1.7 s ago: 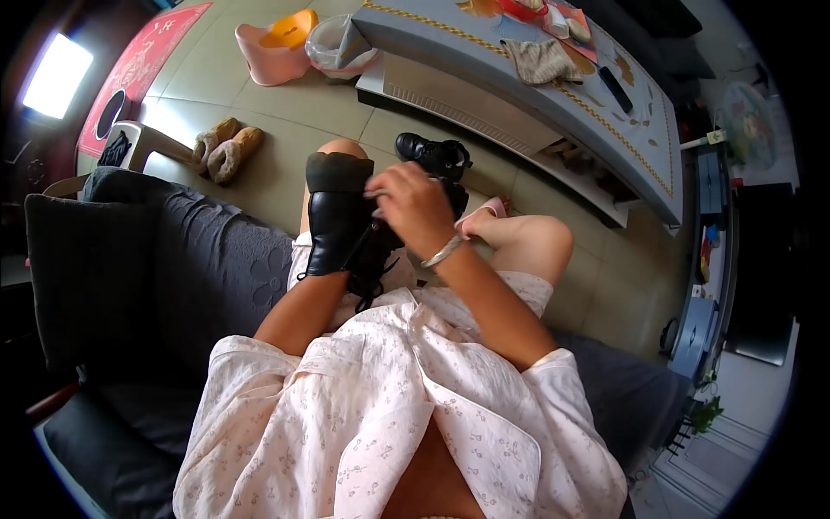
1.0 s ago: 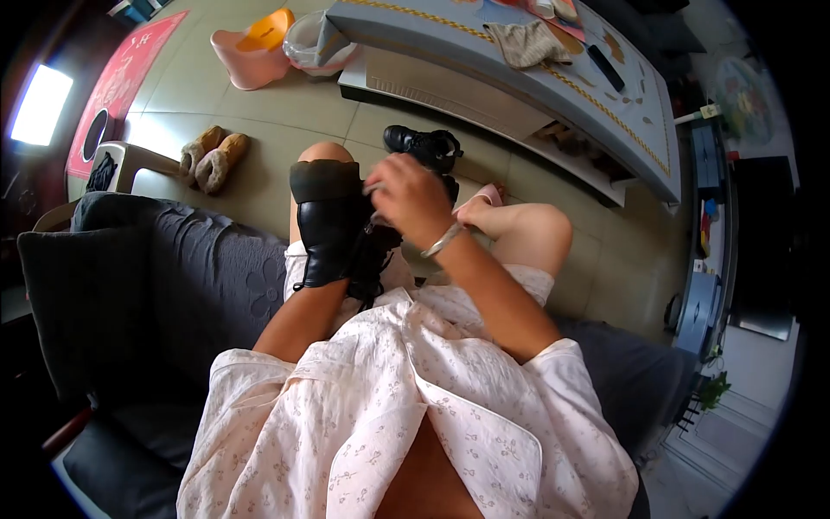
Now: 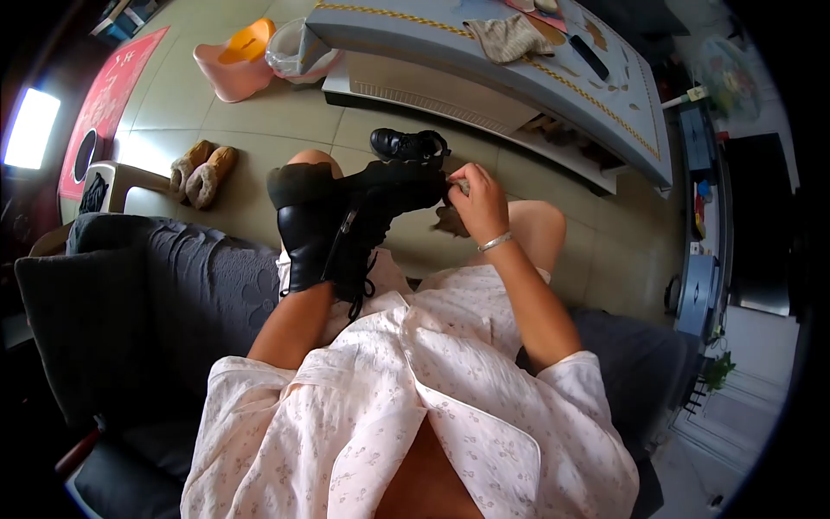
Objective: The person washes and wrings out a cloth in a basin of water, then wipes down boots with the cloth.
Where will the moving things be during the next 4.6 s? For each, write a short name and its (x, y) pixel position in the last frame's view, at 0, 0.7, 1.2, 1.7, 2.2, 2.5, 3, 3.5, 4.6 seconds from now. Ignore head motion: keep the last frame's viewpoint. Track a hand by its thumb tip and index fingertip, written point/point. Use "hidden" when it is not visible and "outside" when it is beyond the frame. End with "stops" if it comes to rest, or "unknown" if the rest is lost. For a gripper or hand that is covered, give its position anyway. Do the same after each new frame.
black lace-up boot: (348, 214) (332, 232) (323, 227) (323, 223) (317, 217) (316, 214) (338, 213) (332, 212) (340, 216)
gray-brown wiping cloth: (453, 211) (365, 205) (364, 210) (376, 229) (341, 219) (317, 184) (361, 202) (351, 212) (313, 158)
left hand: (343, 181)/(339, 178) (359, 196)/(352, 183) (356, 254)/(346, 223) (291, 194)/(300, 188) (303, 188)/(312, 183) (297, 183)/(306, 179) (310, 184)/(321, 181) (312, 185)/(320, 181) (317, 192)/(317, 179)
right hand: (455, 183)/(457, 176) (362, 208)/(362, 193) (360, 217)/(357, 191) (379, 224)/(363, 198) (331, 189)/(325, 179) (290, 149)/(297, 138) (345, 171)/(361, 164) (353, 211)/(363, 206) (316, 156)/(326, 144)

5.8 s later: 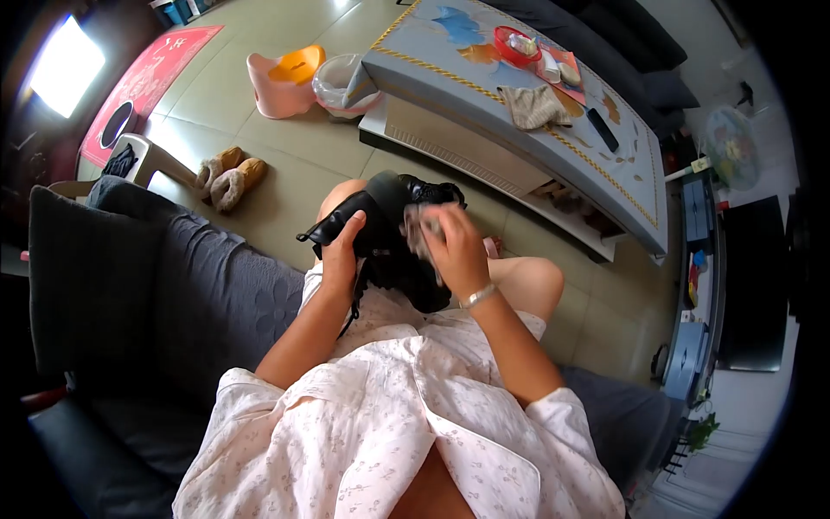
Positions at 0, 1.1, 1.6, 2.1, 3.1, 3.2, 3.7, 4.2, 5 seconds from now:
black lace-up boot: (384, 236) (374, 241) (383, 250) (399, 237) (420, 252) (413, 268) (432, 276) (417, 284) (430, 278)
gray-brown wiping cloth: (419, 227) (402, 261) (401, 191) (460, 247) (476, 218) (437, 230) (479, 237) (448, 268) (470, 231)
left hand: (361, 210)/(366, 201) (358, 208)/(364, 204) (352, 208)/(365, 205) (393, 221)/(391, 212) (430, 272)/(427, 255) (431, 279)/(429, 262) (388, 262)/(433, 261) (424, 282)/(436, 274) (427, 293)/(434, 279)
right hand: (426, 226)/(428, 213) (413, 264)/(406, 253) (405, 186)/(406, 174) (462, 235)/(469, 228) (468, 210)/(481, 204) (435, 225)/(446, 219) (479, 219)/(488, 218) (449, 260)/(457, 252) (468, 227)/(479, 223)

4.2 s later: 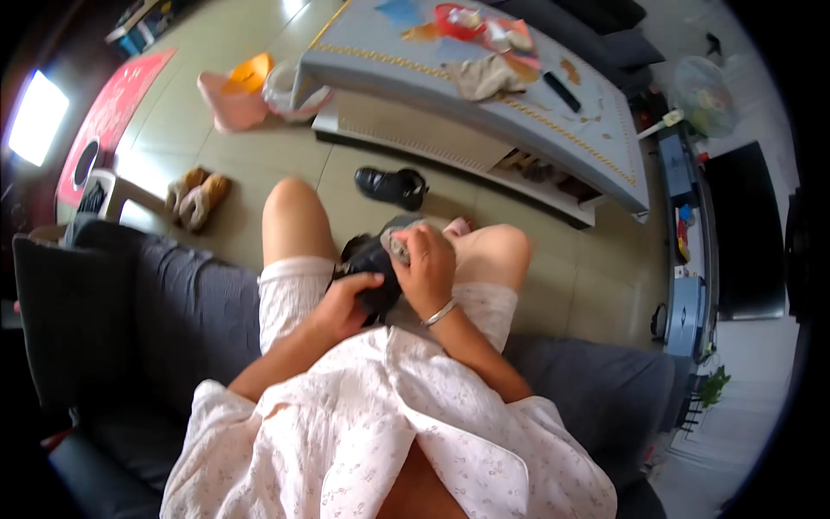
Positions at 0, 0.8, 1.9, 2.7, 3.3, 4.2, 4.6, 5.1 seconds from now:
black lace-up boot: (372, 263) (385, 255) (374, 249) (380, 253) (386, 257) (402, 246) (356, 192) (348, 246)
gray-brown wiping cloth: (398, 243) (424, 202) (464, 220) (454, 210) (453, 213) (487, 228) (475, 214) (393, 252)
left hand: (378, 261)/(393, 251) (382, 272)/(391, 257) (350, 256)/(367, 249) (370, 265)/(373, 252) (375, 267)/(379, 257) (392, 268)/(395, 254) (366, 236)/(358, 208) (353, 282)/(354, 261)
right hand: (399, 234)/(405, 224) (422, 197)/(432, 192) (471, 192)/(479, 193) (451, 191)/(461, 192) (457, 195)/(467, 191) (503, 198)/(504, 200) (515, 189)/(513, 185) (395, 266)/(395, 241)

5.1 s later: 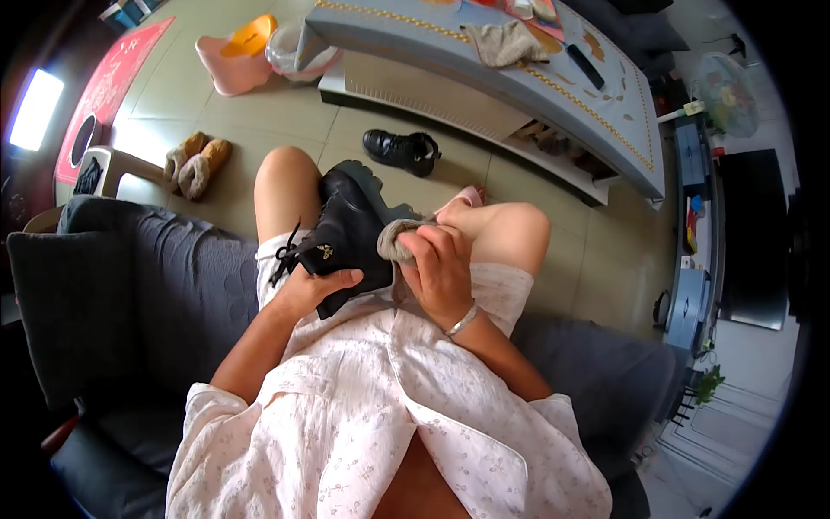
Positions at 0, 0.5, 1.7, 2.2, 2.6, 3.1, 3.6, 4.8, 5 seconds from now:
black lace-up boot: (353, 234) (350, 254) (340, 246) (338, 220) (352, 199) (336, 203) (335, 203) (348, 203) (351, 205)
gray-brown wiping cloth: (402, 241) (380, 207) (394, 239) (377, 237) (448, 224) (367, 216) (371, 232) (455, 210) (453, 230)
left hand: (359, 273)/(359, 249) (346, 292)/(345, 264) (315, 241)/(340, 234) (364, 226)/(377, 228) (370, 205)/(370, 211) (358, 219)/(366, 215) (359, 208)/(370, 210) (363, 214)/(365, 218) (364, 216)/(368, 219)
right hand: (404, 255)/(404, 230) (380, 179)/(394, 180) (389, 211)/(404, 205) (375, 219)/(388, 207) (446, 207)/(466, 198) (363, 198)/(374, 187) (372, 216)/(383, 204) (461, 176)/(469, 178) (470, 192)/(470, 190)

